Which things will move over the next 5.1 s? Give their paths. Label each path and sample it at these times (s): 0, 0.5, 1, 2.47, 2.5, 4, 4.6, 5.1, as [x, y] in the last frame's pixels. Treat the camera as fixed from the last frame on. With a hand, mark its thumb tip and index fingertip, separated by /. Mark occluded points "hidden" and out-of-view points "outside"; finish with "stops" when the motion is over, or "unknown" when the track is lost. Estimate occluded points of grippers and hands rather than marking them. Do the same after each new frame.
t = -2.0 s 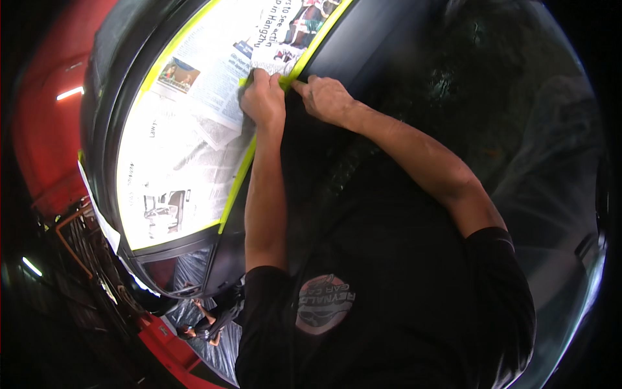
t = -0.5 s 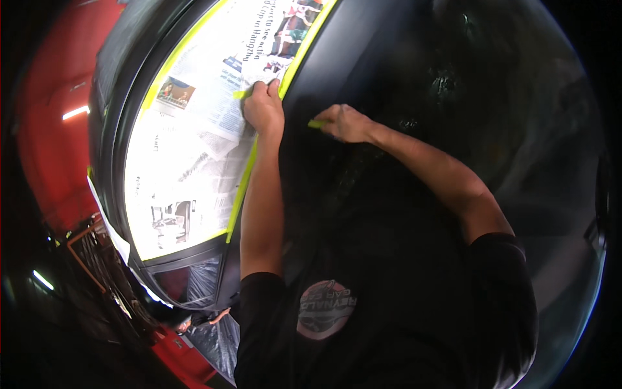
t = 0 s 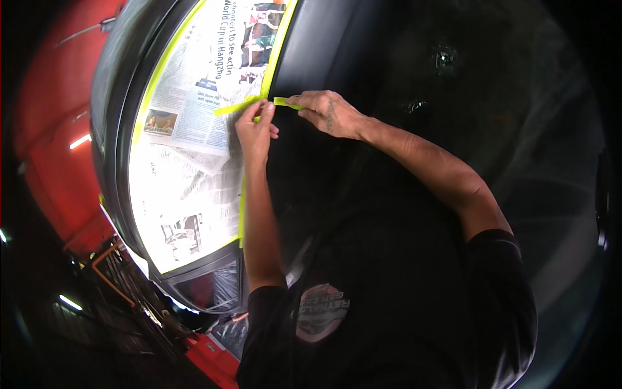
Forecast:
roll of neon yellow masking tape with blue cutter: [292, 103] [293, 67] [274, 65] [284, 43] [285, 43] outside outside outside
left hand: [268, 105]/[268, 106] [268, 98]/[272, 102] [265, 96]/[265, 104] [294, 72]/[273, 64] [294, 71]/[273, 64] [226, 1]/[228, 4] [221, 2]/[223, 4] [220, 1]/[223, 3]
right hand: [302, 114]/[288, 100] [308, 67]/[284, 73] [290, 63]/[287, 62] [300, 47]/[290, 46] [304, 45]/[294, 43] outside outside outside

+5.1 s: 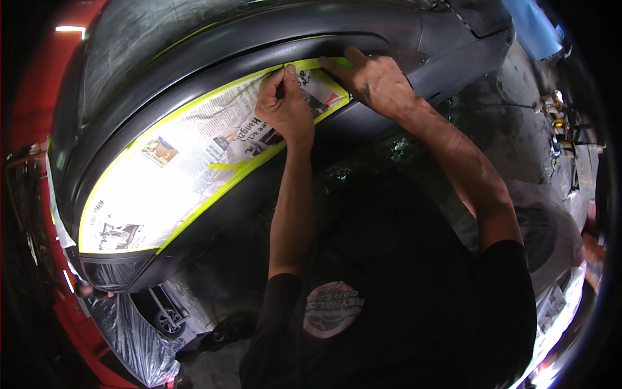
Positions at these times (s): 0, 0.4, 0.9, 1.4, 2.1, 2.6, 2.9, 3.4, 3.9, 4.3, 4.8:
left hand: [291, 69]/[292, 72] [290, 67]/[293, 73] [286, 66]/[284, 74] [297, 60]/[287, 70] [296, 62]/[288, 71] [287, 84]/[299, 62] [290, 92]/[299, 64] [287, 98]/[295, 64] [277, 92]/[293, 65] [278, 88]/[295, 62] [283, 92]/[300, 68]
right hand: [344, 77]/[322, 59] [345, 75]/[321, 56] [347, 78]/[320, 60] [344, 75]/[317, 58] [341, 88]/[317, 64] [336, 82]/[317, 62] [338, 87]/[317, 64] [317, 104]/[310, 70] [319, 103]/[308, 70] [324, 96]/[307, 71] [316, 103]/[306, 69]

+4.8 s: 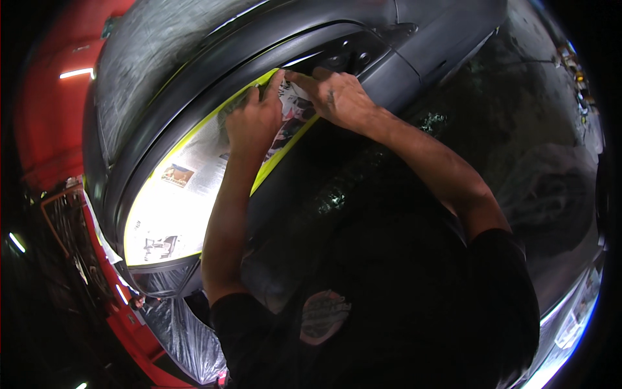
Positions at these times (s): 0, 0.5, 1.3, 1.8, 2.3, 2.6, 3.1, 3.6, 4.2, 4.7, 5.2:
roll of neon yellow masking tape with blue cutter: hidden hidden [333, 103] [267, 118] [198, 146] [195, 142] [197, 178] [183, 193] [177, 183] [152, 168] [154, 173]
left hand: [273, 99]/[282, 73] [286, 69]/[265, 47] [289, 74]/[256, 49] [221, 133]/[188, 145] [199, 141]/[180, 143] [190, 138]/[167, 146] [207, 185]/[200, 182] [227, 184]/[227, 184] [230, 189]/[232, 189] [228, 190]/[240, 193] [192, 171]/[203, 172]
right hand: [308, 101]/[288, 72] [312, 96]/[289, 74] [349, 111]/[331, 90] [282, 128]/[256, 111] [203, 155]/[184, 143] [205, 150]/[179, 139] [201, 179]/[182, 184] [196, 193]/[194, 197] [181, 183]/[178, 182] [160, 169]/[159, 167] [160, 173]/[160, 169]

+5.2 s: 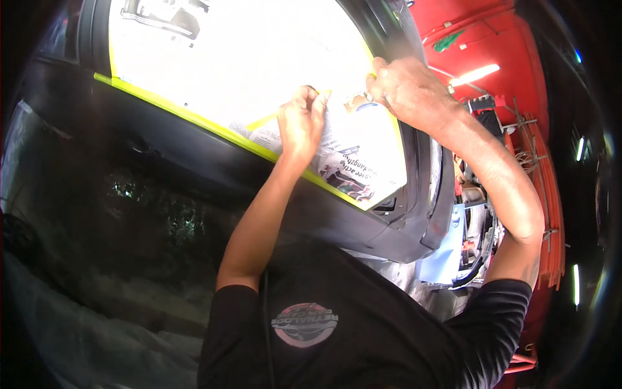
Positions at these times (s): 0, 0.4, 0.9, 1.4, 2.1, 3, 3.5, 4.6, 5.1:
roll of neon yellow masking tape with blue cutter: [374, 76] [390, 71] [419, 76] [412, 80] [410, 158] [381, 191] [342, 221] [331, 267] [343, 257]
left hand: [322, 96]/[313, 106] [338, 86]/[325, 97] [358, 78]/[342, 88] [363, 69]/[352, 80] [363, 68]/[352, 77] [286, 141]/[270, 113] [272, 149]/[252, 126] [291, 189]/[280, 163] [249, 165]/[228, 148]
right hand: [378, 89]/[376, 86] [394, 79]/[394, 73] [429, 90]/[423, 77] [421, 94]/[420, 87] [407, 185]/[403, 162] [386, 190]/[381, 176] [347, 220]/[341, 210] [331, 261]/[325, 254] [344, 255]/[337, 246]

